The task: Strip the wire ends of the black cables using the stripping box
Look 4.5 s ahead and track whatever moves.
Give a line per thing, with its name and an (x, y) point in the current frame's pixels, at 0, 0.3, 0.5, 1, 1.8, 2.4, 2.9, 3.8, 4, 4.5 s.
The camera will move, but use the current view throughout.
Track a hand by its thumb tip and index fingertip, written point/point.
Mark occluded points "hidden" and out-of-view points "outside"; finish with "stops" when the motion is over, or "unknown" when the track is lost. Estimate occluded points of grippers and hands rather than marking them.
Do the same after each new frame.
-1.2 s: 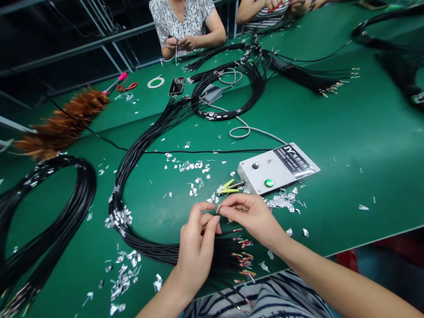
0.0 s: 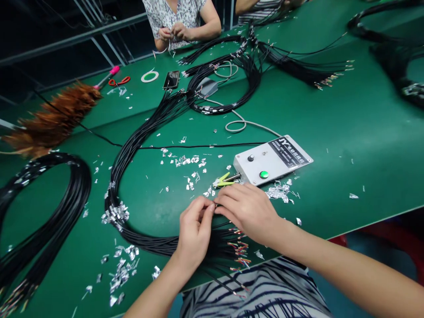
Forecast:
black cable: (215, 204) (206, 197) (206, 192) (207, 191) (208, 190) (195, 194) (195, 199) stops
left hand: (212, 204)/(215, 215) (209, 196)/(210, 205) (208, 190)/(208, 198) (212, 187)/(211, 194) (213, 186)/(212, 193) (201, 192)/(201, 198) (202, 200)/(207, 198) (221, 221)/(224, 229) (222, 221)/(224, 229) (229, 219)/(227, 205)
right hand: (217, 206)/(216, 204) (223, 186)/(224, 184) (228, 177)/(229, 181) (228, 175)/(230, 182) (267, 175)/(261, 174) (260, 207)/(253, 206) (251, 266)/(235, 264) (236, 209)/(230, 217) (233, 222)/(230, 218) (220, 214)/(223, 218)

